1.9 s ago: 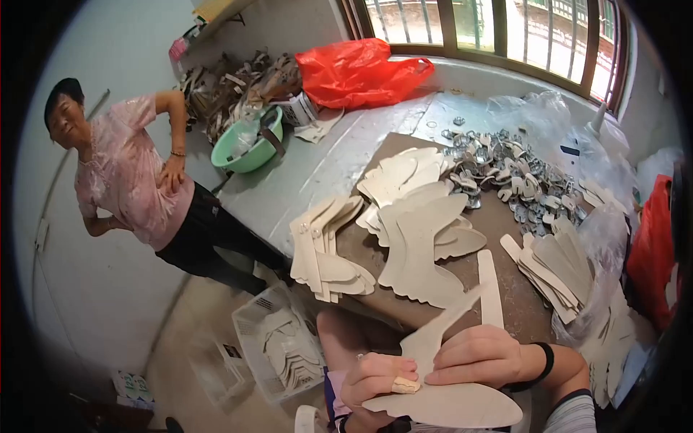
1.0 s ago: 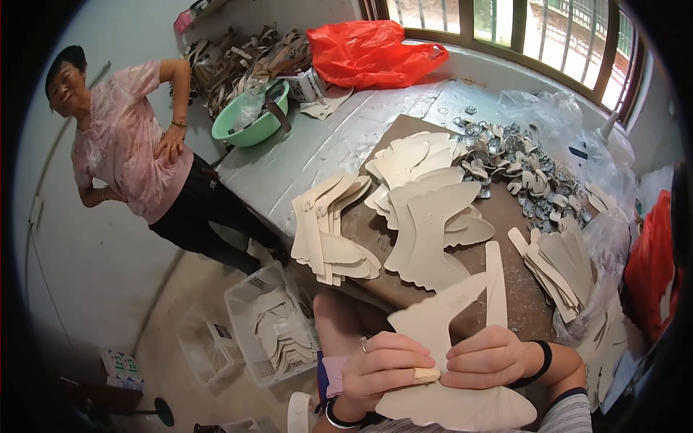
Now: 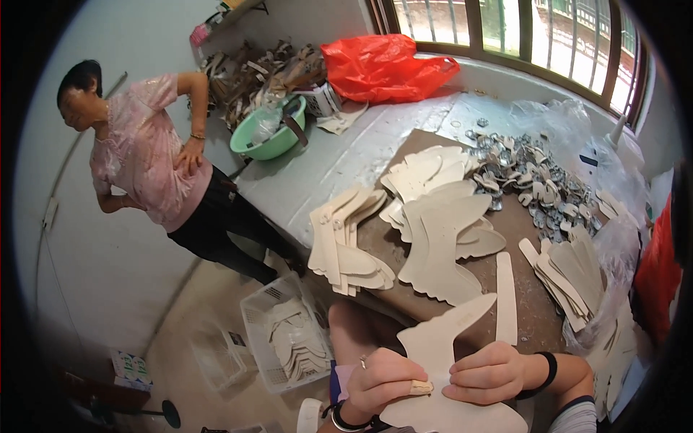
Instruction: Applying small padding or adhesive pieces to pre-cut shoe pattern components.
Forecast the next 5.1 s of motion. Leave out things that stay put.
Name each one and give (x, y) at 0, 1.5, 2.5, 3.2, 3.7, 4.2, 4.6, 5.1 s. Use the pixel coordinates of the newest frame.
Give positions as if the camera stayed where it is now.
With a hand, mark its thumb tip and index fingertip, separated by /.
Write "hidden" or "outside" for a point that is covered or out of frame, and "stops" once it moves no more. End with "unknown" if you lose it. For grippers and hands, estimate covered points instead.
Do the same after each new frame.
beige wing-shaped shoe panel: (439, 370) (334, 245) stops
narrow beige strap: (506, 297) (507, 303) (512, 299) (503, 290) (477, 308) (452, 313) (451, 313) (452, 306)
small metal buckle with beige tab: hidden hidden hidden (521, 207) (503, 256) (462, 307) stops
left hand: (423, 394)/(422, 383) (509, 344)/(512, 322) (493, 329)/(493, 298) (495, 302)/(490, 289) (467, 306)/(468, 297) (439, 315)/(437, 299) (438, 317)/(437, 305) (451, 322)/(442, 310)
right hand: (456, 384)/(447, 393) (522, 231)/(521, 214) (521, 236)/(522, 229) (526, 213)/(527, 209) (502, 272)/(493, 251) (468, 312)/(458, 297) (463, 310)/(459, 298) (463, 313)/(457, 291)

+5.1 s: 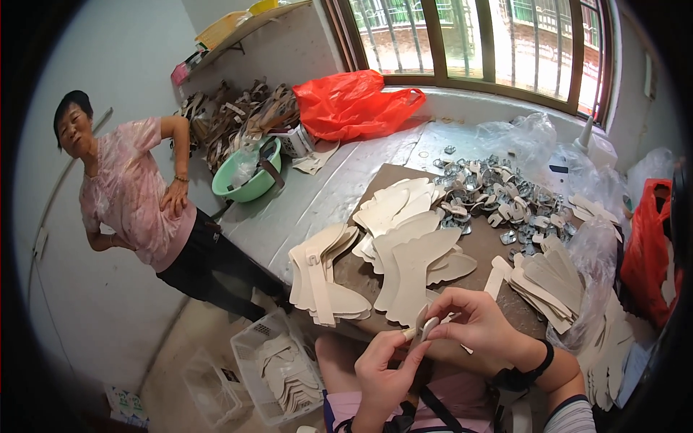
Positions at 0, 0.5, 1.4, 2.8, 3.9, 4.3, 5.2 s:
narrow beige strap: (419, 328) (427, 334) (443, 346) (446, 324) hidden hidden outside
small metal buckle with beige tab: (430, 327) (435, 333) (448, 347) (421, 367) hidden hidden hidden
left hand: (424, 343)/(414, 333) (421, 349)/(412, 340) (436, 361)/(426, 351) (413, 374)/(406, 366) (392, 417)/(384, 414) outside outside
right hand: (434, 333)/(425, 314) (429, 347)/(425, 333) (442, 359)/(448, 340) (436, 362)/(440, 348) unknown

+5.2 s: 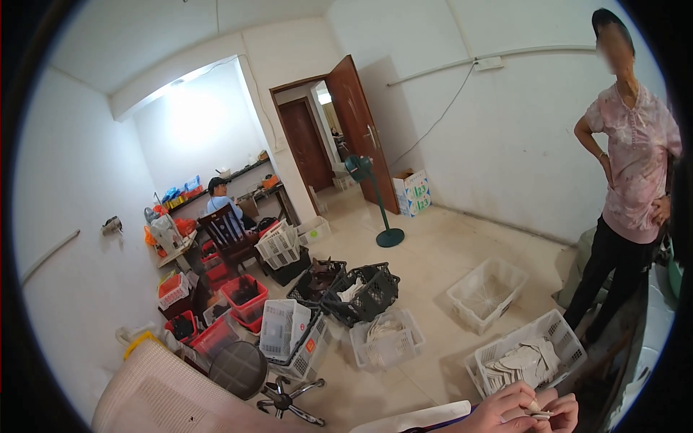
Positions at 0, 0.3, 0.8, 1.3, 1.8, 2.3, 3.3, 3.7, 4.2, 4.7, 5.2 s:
narrow beige strap: (538, 414) (533, 419) (543, 417) outside hidden hidden hidden hidden hidden hidden hidden
left hand: (538, 421)/(535, 411) (537, 430)/(535, 420) (537, 421)/(535, 417) outside unknown
right hand: (537, 420)/(548, 415) (531, 424)/(544, 418) (538, 421)/(549, 418) outside unknown

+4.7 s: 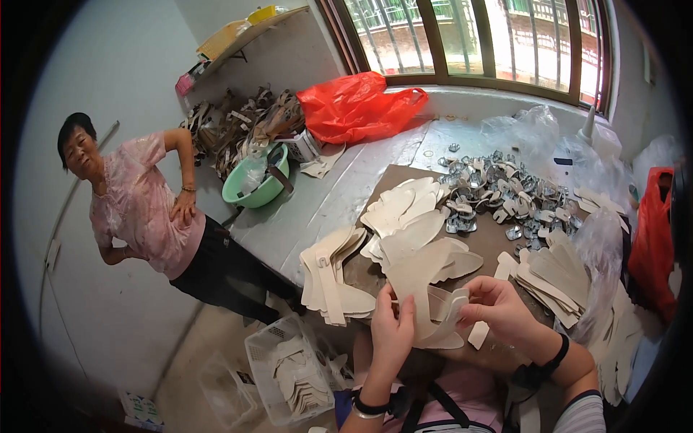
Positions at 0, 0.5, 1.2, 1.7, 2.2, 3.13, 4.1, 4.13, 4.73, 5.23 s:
beige wing-shaped shoe panel: (414, 294) (447, 316) (452, 360) (418, 368) (443, 375) (440, 384) (441, 383) (440, 383) (431, 386) (316, 274)
narrow beige strap: (444, 325) (435, 354) (488, 315) (507, 303) (498, 321) hidden hidden hidden hidden (328, 293)
small metal buckle with beige tab: (459, 299) (451, 330) (445, 352) (441, 368) hidden hidden hidden hidden hidden (314, 264)
left hand: (416, 301)/(399, 288) (429, 352)/(429, 337) (433, 371)/(425, 360) (401, 375)/(420, 365) (441, 382)/(426, 371) (430, 404)/(426, 391) (426, 409)/(419, 394) (429, 409)/(421, 394) (428, 398)/(411, 394) (309, 260)/(292, 250)
right hand: (462, 314)/(458, 300) (458, 337)/(456, 328) (449, 367)/(453, 354) (444, 376)/(454, 365) (447, 375)/(448, 360) (456, 395)/(450, 391) (463, 400)/(450, 399) (462, 399)/(450, 398) (444, 398)/(432, 385) (475, 230)/(471, 224)

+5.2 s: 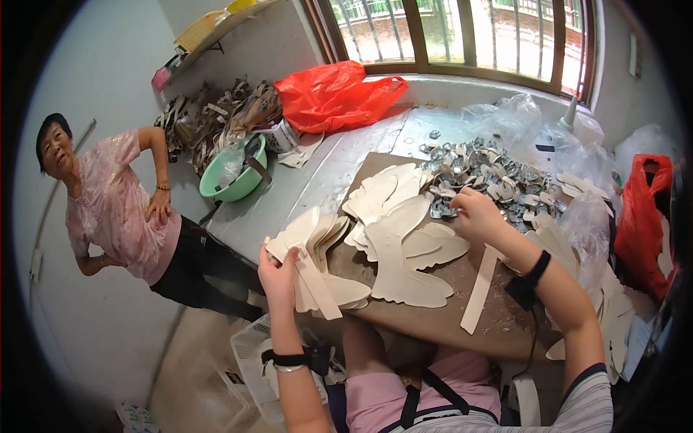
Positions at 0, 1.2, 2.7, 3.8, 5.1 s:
narrow beige strap: (480, 290) (455, 317) (430, 326) (436, 340) (458, 312)
small metal buckle with beige tab: (455, 208) (461, 284) (437, 331) (442, 344) (429, 353)
left hand: (294, 251)/(275, 242) (448, 330)/(441, 305) (424, 349)/(418, 334) (433, 354)/(422, 347) (413, 356)/(423, 350)
right hand: (460, 215)/(455, 209) (464, 292)/(458, 283) (443, 330)/(440, 320) (439, 349)/(437, 339) (444, 351)/(445, 342)

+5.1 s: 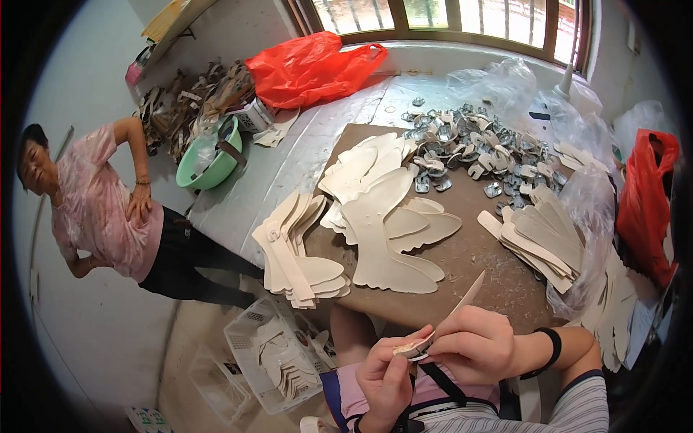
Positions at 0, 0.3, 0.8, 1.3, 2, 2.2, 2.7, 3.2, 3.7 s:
beige wing-shaped shoe panel: (371, 237) (371, 237) (371, 237) (371, 237) (371, 237) (371, 237) (371, 237) (370, 237) (378, 268)
narrow beige strap: (449, 315) (441, 321) (443, 311) (425, 355) (417, 361) (417, 358) (427, 338) (425, 320) (422, 318)
small metal buckle with beige tab: (418, 355) (417, 359) (419, 358) (418, 362) (423, 359) (420, 354) (424, 324) (426, 285) (428, 288)
left hand: (400, 356)/(411, 349) (420, 367)/(406, 353) (420, 363)/(404, 353) (421, 360)/(409, 353) (422, 365)/(407, 359) (415, 360)/(401, 358) (422, 339)/(409, 325) (379, 248)/(339, 230) (368, 290)/(373, 285)
right hand: (434, 353)/(435, 344) (434, 359)/(435, 344) (436, 354)/(436, 341) (434, 354)/(434, 343) (426, 369)/(428, 354) (425, 356)/(428, 341) (430, 339)/(433, 329) (434, 302)/(432, 294) (438, 304)/(434, 296)

